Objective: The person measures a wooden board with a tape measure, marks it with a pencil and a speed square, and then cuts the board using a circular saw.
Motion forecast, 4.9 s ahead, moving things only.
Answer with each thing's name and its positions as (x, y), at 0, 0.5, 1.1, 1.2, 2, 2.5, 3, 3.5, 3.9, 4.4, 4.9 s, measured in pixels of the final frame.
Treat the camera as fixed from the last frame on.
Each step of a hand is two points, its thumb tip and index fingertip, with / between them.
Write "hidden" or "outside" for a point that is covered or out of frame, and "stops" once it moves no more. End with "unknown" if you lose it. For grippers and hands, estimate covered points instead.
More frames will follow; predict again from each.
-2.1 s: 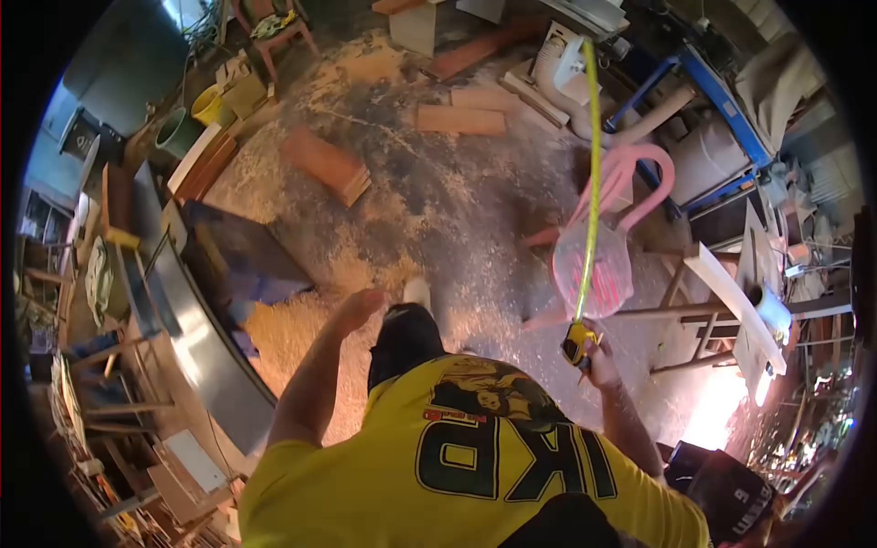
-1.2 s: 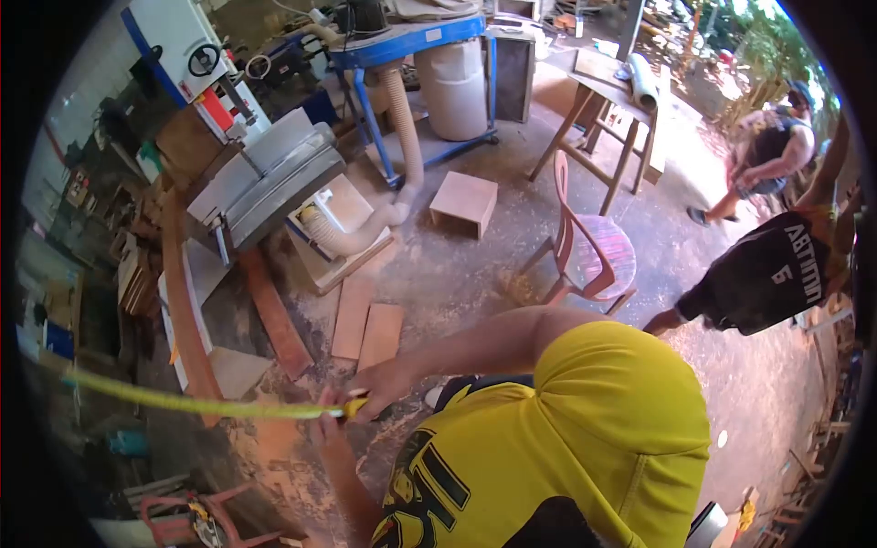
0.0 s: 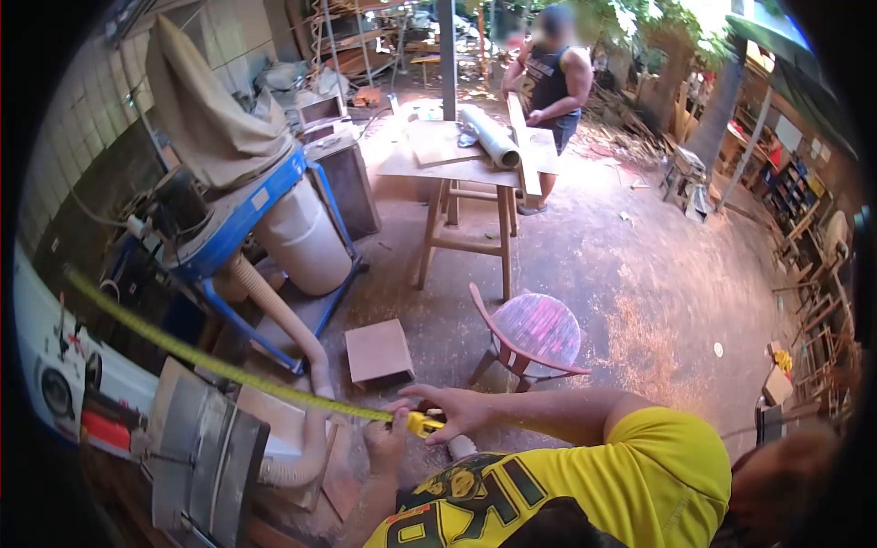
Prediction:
yellow tape measure: (423, 423) (435, 330) (362, 296) (363, 295) (402, 296) (419, 340) (412, 380) (415, 410) (489, 419) (522, 450) (480, 519)
wooden pencil: hidden hidden (476, 298) (480, 301) (476, 321) hidden hidden hidden (600, 361) (641, 352) hidden
left hand: (403, 411)/(404, 402) (429, 302)/(435, 313) (364, 276)/(367, 285) (365, 273)/(368, 282) (412, 275)/(413, 285) (425, 314)/(427, 328) (421, 353)/(425, 370) (438, 391)/(432, 401) (516, 405)/(506, 415) (537, 427)/(536, 442) (474, 502)/(486, 509)
right hand: (429, 447)/(404, 394) (452, 324)/(458, 298) (481, 317)/(485, 315) (487, 323)/(490, 319) (484, 329)/(495, 324) (509, 324)/(508, 320) (587, 265)/(585, 272) (543, 358)/(544, 363) (592, 334)/(580, 343) (641, 317)/(634, 326) (605, 361)/(596, 357)

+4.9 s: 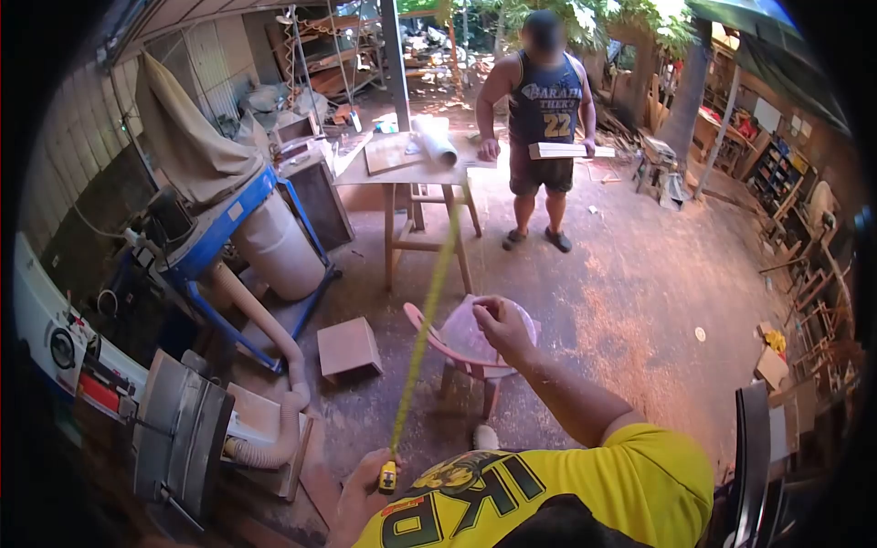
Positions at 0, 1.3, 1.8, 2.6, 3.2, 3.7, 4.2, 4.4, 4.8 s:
yellow tape measure: (389, 477) (446, 516) outside outside hidden hidden hidden hidden hidden
wooden pencil: hidden hidden (401, 512) outside hidden hidden hidden hidden hidden
left hand: (383, 458)/(396, 468) (426, 490)/(440, 493) outside outside unknown
right hand: (473, 312)/(469, 311) (427, 416)/(422, 425) (359, 506)/(367, 513) outside unknown

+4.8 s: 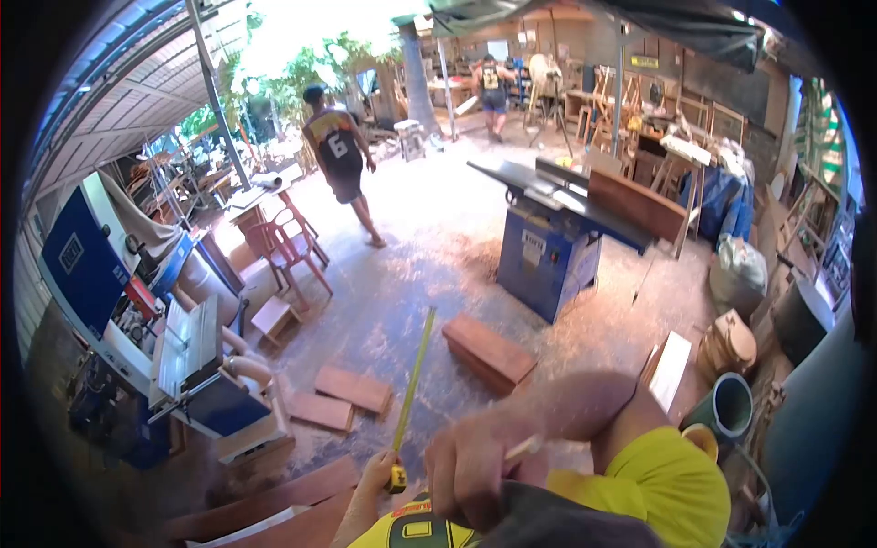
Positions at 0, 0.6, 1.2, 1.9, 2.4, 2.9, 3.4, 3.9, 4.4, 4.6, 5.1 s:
yellow tape measure: (396, 478) (374, 432) (336, 385) (348, 299) (352, 256) (376, 196) (383, 179) (431, 141) (457, 110) (463, 110) (476, 108)
wooden pencil: (521, 449) (429, 246) (407, 197) (429, 195) (437, 194) (423, 131) (433, 90) (483, 150) (501, 132) (502, 109) (510, 103)
left hand: (393, 452)/(400, 461) (376, 412)/(379, 420) (337, 368)/(341, 376) (358, 291)/(356, 296) (358, 243)/(357, 249) (379, 189)/(379, 194) (385, 176)/(384, 180) (433, 136)/(433, 140) (460, 108)/(460, 109) (465, 108)/(465, 109) (477, 106)/(478, 107)
right hand: (540, 546)/(508, 530) (436, 299)/(430, 299) (391, 184)/(408, 175) (466, 284)/(469, 281) (435, 194)/(436, 196) (418, 131)/(416, 134) (431, 88)/(430, 92) (479, 149)/(483, 150) (499, 131)/(501, 134) (500, 108)/(501, 110) (507, 103)/(509, 105)

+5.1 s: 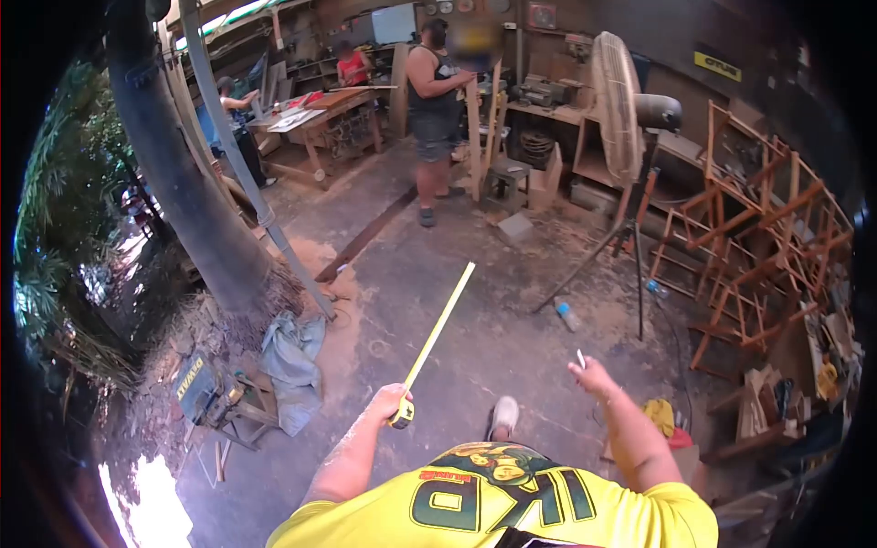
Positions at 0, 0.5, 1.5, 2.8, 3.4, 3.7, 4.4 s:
yellow tape measure: (401, 412) (386, 418) (485, 370) (604, 440) (678, 454) (685, 483) (685, 527)
wooden pencil: (581, 359) (491, 147) (483, 175) hidden (515, 394) (517, 464) outside
left hand: (403, 393)/(407, 404) (391, 417)/(389, 421) (465, 356)/(473, 367) (583, 438)/(590, 438) (665, 462)/(666, 461) (681, 486)/(680, 484) (674, 544)/(672, 541)
right hand: (569, 363)/(574, 367) (495, 154)/(491, 140) (480, 177)/(477, 174) (522, 254)/(517, 256) (526, 376)/(521, 382) (534, 449)/(527, 447) outside

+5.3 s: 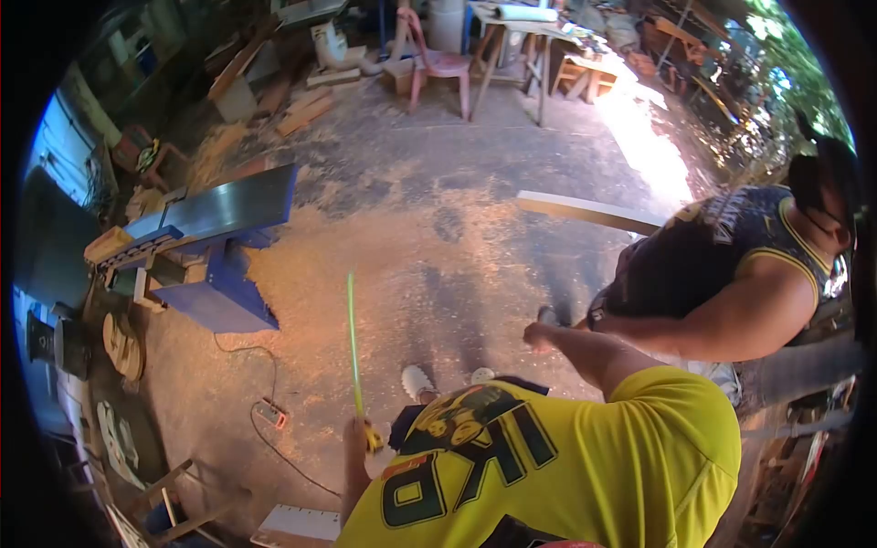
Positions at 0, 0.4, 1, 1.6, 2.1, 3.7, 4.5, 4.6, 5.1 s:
yellow tape measure: (371, 438) (311, 213) (307, 126) (266, 77) (218, 94) (176, 78) (200, 70) (204, 65) (212, 56)
wooden pencil: (509, 258) (427, 191) outside (348, 36) (226, 62) (204, 91) (205, 73) (201, 66) (210, 56)
left hand: (360, 415)/(368, 423) (314, 191)/(315, 201) (315, 103)/(317, 108) (268, 68)/(269, 74) (217, 92)/(221, 93) (180, 76)/(179, 78) (202, 68)/(202, 70) (204, 64)/(205, 66) (211, 57)/(211, 59)
right hand: (530, 354)/(522, 349) (437, 204)/(436, 210) outside/(368, 3) (343, 42)/(343, 46) (228, 62)/(230, 64) (198, 96)/(202, 96) (203, 73)/(204, 76) (200, 66)/(200, 69) (208, 59)/(208, 60)

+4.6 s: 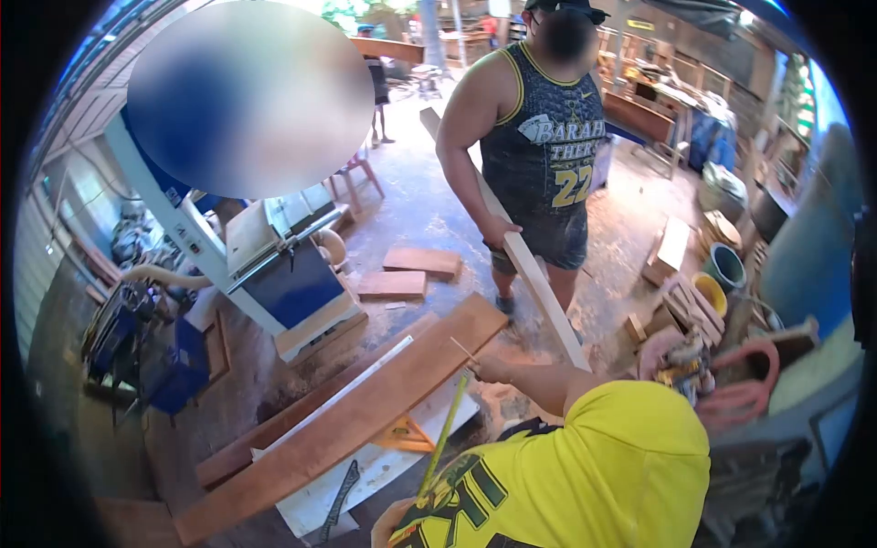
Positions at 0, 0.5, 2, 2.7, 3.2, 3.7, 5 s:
yellow tape measure: (415, 510) (364, 514) (359, 515) (370, 503) (375, 457) (367, 485) outside
wooden pencil: (463, 349) (412, 358) hidden hidden (509, 324) (513, 394) hidden
long reddish-brown wooden board: (349, 425) (349, 425) (380, 413) (375, 418) (371, 437) stops
left hand: (415, 498)/(418, 500) (375, 502)/(379, 507) (360, 498)/(365, 507) (370, 487)/(375, 496) (379, 440)/(380, 451) (372, 465)/(373, 475) outside
right hand: (465, 363)/(469, 371) (419, 388)/(421, 395) (499, 326)/(505, 315) (497, 314)/(500, 305) (503, 334)/(506, 330) (512, 407)/(510, 402) (387, 467)/(384, 464)

